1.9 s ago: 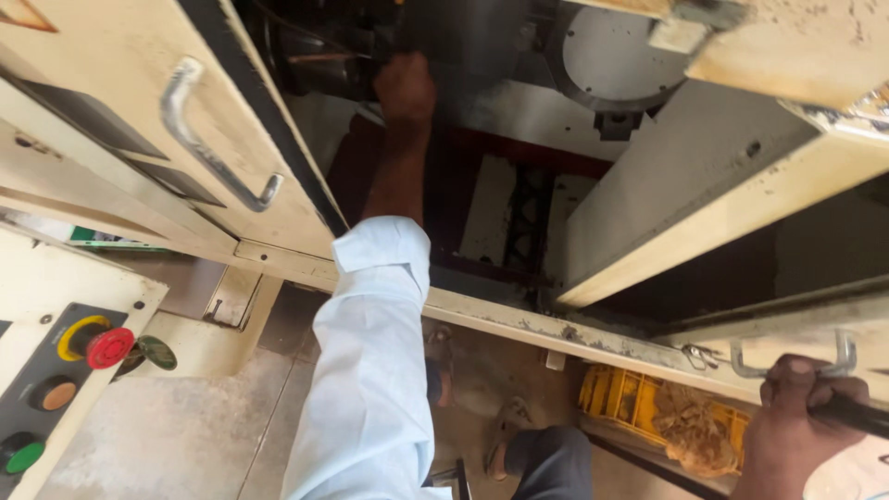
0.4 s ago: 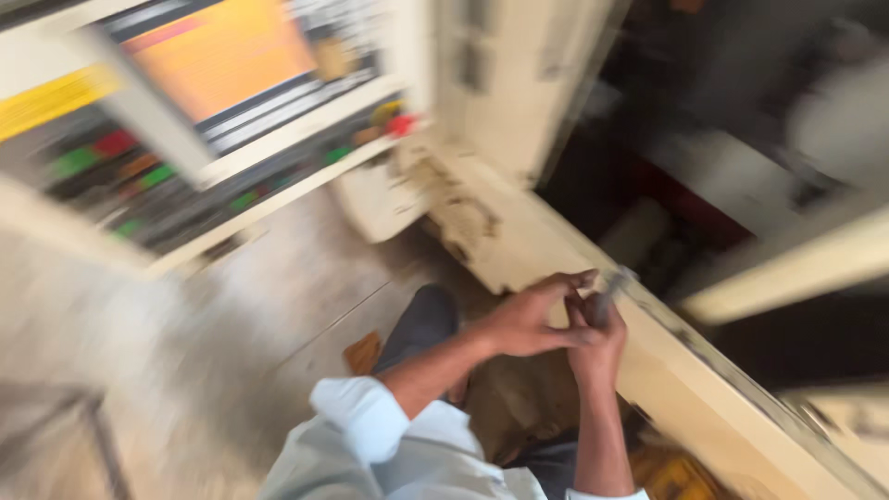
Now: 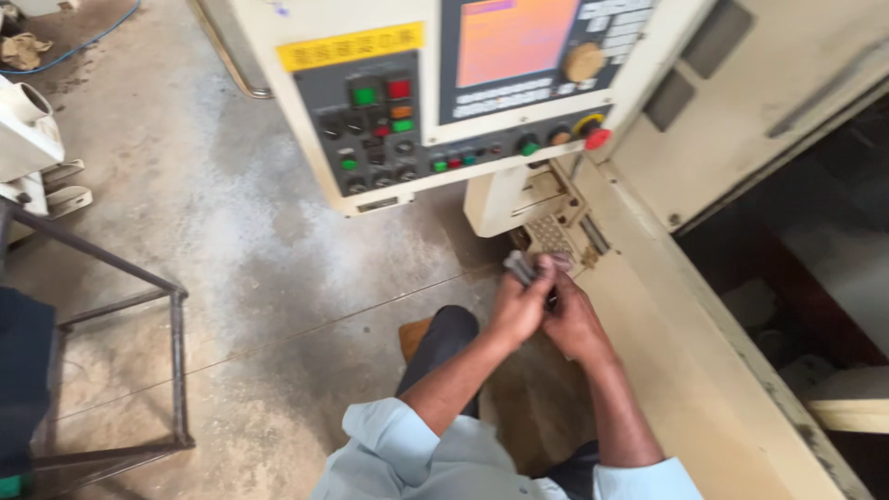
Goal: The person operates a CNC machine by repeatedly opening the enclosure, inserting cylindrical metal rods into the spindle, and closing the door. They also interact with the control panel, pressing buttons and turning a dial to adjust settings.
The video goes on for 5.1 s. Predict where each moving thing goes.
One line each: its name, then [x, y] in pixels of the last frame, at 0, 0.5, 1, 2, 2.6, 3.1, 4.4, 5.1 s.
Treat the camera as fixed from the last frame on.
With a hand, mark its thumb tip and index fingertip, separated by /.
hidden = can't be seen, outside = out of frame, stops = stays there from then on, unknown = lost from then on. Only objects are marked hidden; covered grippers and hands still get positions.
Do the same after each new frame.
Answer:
pair of steel rods: [531, 279] [398, 262] [392, 261] [468, 232] [478, 224] [471, 189] [397, 151] [381, 145]
left hand: [548, 262]/[562, 268] [422, 250]/[427, 265] [416, 249]/[425, 267] [498, 220]/[507, 234] [506, 210]/[514, 225] [518, 161]/[535, 184] [430, 115]/[457, 143] [416, 105]/[446, 138]
right hand: [536, 303]/[544, 261] [506, 194]/[506, 179] [459, 181]/[460, 157] [537, 179]/[544, 158] [555, 209]/[557, 187] [633, 45]/[630, 3] outside outside

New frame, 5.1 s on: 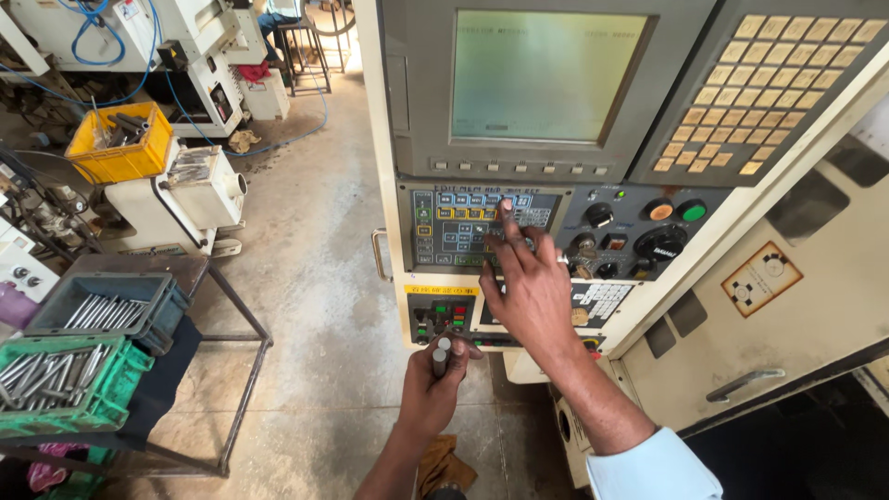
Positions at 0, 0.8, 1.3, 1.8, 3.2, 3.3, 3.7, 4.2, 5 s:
pair of steel rods: [440, 356] [413, 400] [396, 418] [410, 417] [428, 425] [422, 427] [410, 423] [427, 428] [661, 482]
left hand: [464, 343]/[476, 360] [440, 384]/[456, 400] [422, 399]/[442, 415] [434, 402]/[452, 418] [452, 409]/[470, 426] [446, 411]/[462, 428] [435, 408]/[451, 424] [451, 413]/[470, 431] [693, 492]/[680, 498]
right hand: [487, 271]/[493, 239] [486, 352]/[488, 336] [458, 372]/[459, 351] [458, 366]/[458, 349] [478, 350]/[482, 332] [467, 370]/[470, 354] [463, 367]/[470, 346] [453, 383]/[462, 365] outside

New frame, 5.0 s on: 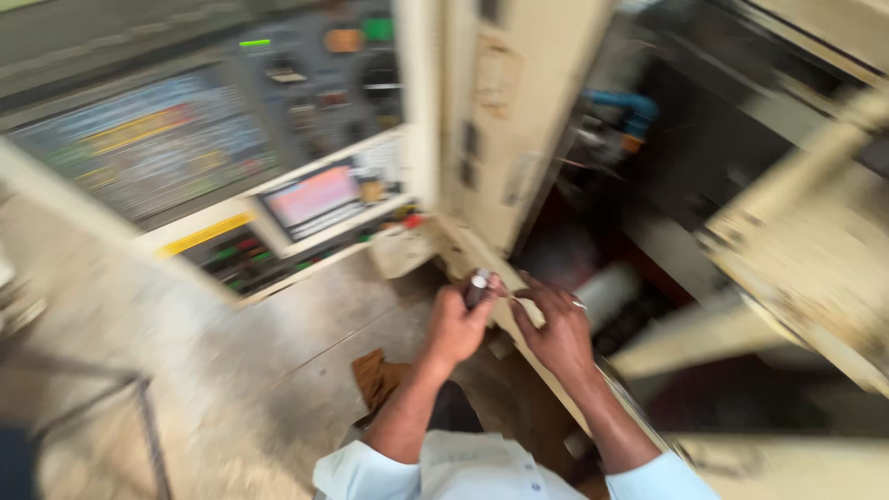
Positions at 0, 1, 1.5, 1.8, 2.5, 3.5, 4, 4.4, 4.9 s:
pair of steel rods: [476, 287] [607, 191] [604, 189] [602, 188] [598, 186] [595, 190] [597, 188] [579, 218] [552, 264]
left hand: [497, 281]/[496, 290] [613, 205]/[629, 177] [610, 214]/[614, 187] [599, 207]/[606, 193] [599, 208]/[609, 187] [597, 206]/[597, 195] [600, 204]/[598, 195] [606, 206]/[602, 196] [549, 273]/[539, 270]
right hand: [514, 305]/[520, 295] [760, 475]/[774, 468] [710, 419]/[741, 406] [687, 388]/[698, 377] [682, 373]/[691, 373] [683, 378]/[689, 375] [683, 375]/[691, 375] [687, 380]/[701, 380] [590, 340]/[595, 337]

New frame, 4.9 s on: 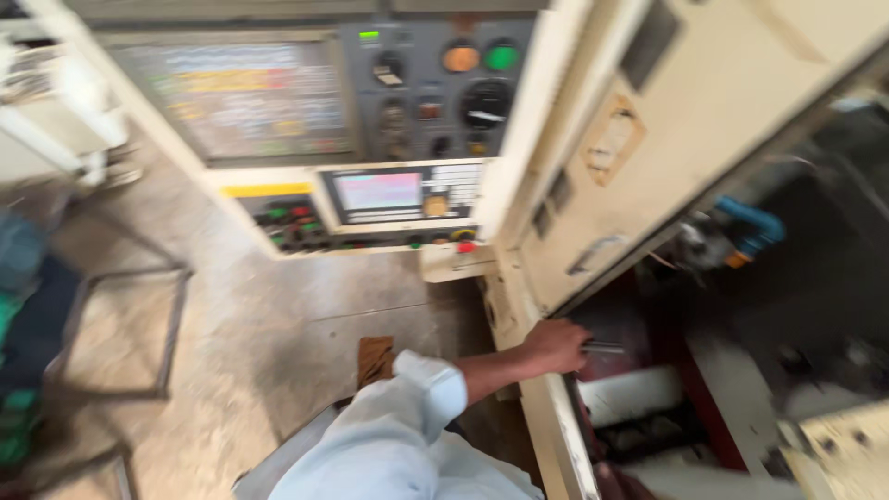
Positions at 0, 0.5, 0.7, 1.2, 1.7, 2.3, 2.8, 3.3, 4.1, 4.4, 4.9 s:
pair of steel rods: [594, 347] [421, 281] [358, 242] [265, 115] [248, 108] [470, 79] [496, 25] [560, 59] [575, 56] [382, 127] [262, 98]
left hand: [587, 356]/[579, 347] [438, 277]/[425, 279] [369, 236]/[346, 203] [277, 128]/[196, 49] [254, 124]/[181, 47] [455, 99]/outside [479, 47]/outside [533, 76]/outside [547, 68]/outside [391, 143]/[358, 74] [270, 114]/[210, 44]
right hand: [601, 440]/[608, 439] [501, 299]/[497, 289] [450, 279]/[444, 270] [462, 276]/[455, 270] [478, 280]/[471, 273] [495, 286]/[489, 278] [514, 294]/[508, 286] [518, 297]/[510, 288] [515, 291]/[509, 284] [519, 293]/[513, 285] [508, 289]/[503, 283]

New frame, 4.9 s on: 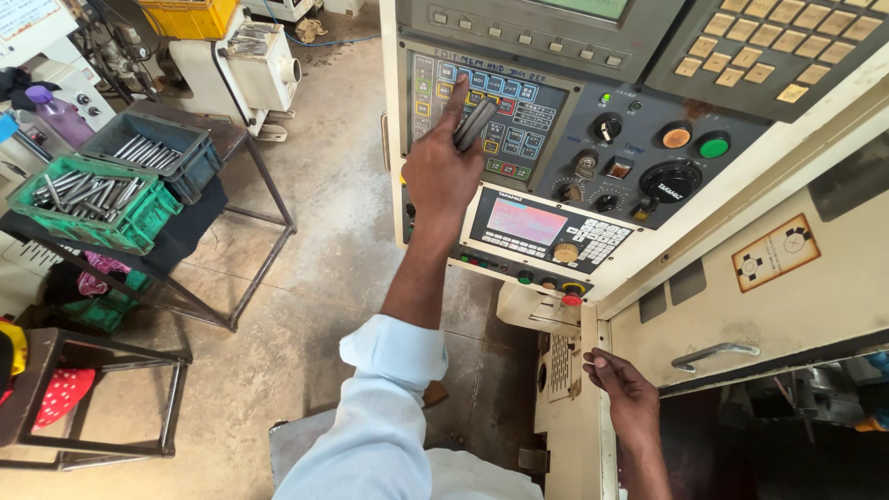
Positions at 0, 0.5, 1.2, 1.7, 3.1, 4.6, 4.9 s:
pair of steel rods: [475, 124] [610, 195] [764, 178] [768, 162] [649, 418] [705, 361] [707, 370]
left hand: [472, 137]/[460, 74] [590, 209]/[613, 132] [722, 190]/[776, 98] [732, 173]/[774, 82] [663, 436]/[649, 432] [718, 351]/[734, 335] [700, 358]/[736, 339]
right hand: [602, 361]/[595, 353] [603, 367]/[597, 356] [624, 382]/[618, 371] [625, 379]/[618, 369] [703, 460]/[701, 441] [779, 414]/[797, 460] [771, 413]/[794, 459]

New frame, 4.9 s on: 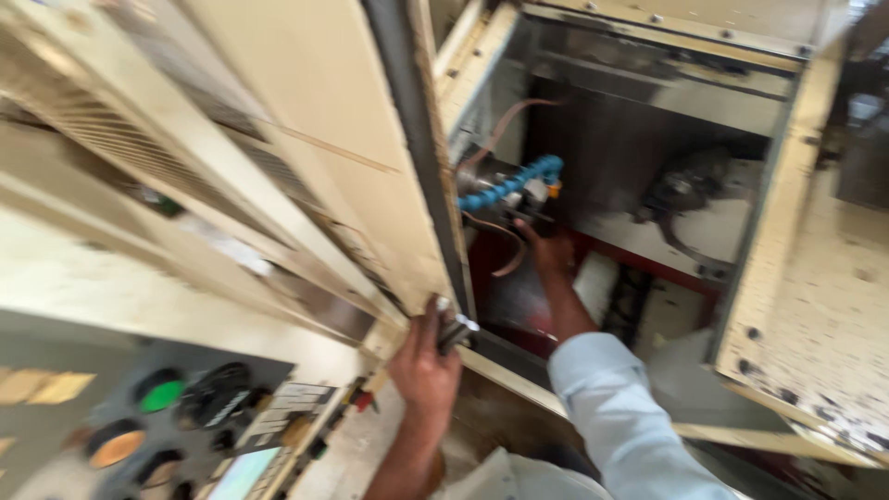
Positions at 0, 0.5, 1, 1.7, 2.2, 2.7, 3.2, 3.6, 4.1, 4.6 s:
pair of steel rods: [456, 332] [455, 315] [468, 336] outside outside outside outside outside outside outside
cream sliding door with handle: [333, 139] [333, 139] [333, 139] [333, 139] [333, 139] [333, 139] [333, 139] [333, 139] [399, 255] [516, 361]
left hand: [444, 325]/[434, 294] [446, 324]/[436, 287] [474, 347]/[456, 320] outside outside outside [860, 498]/[867, 497] [635, 433]/[631, 430] [450, 329]/[455, 322] [559, 375]/[561, 375]
right hand: [516, 224]/[553, 218] [534, 249]/[552, 242] outside outside outside outside outside outside outside [767, 494]/[743, 485]

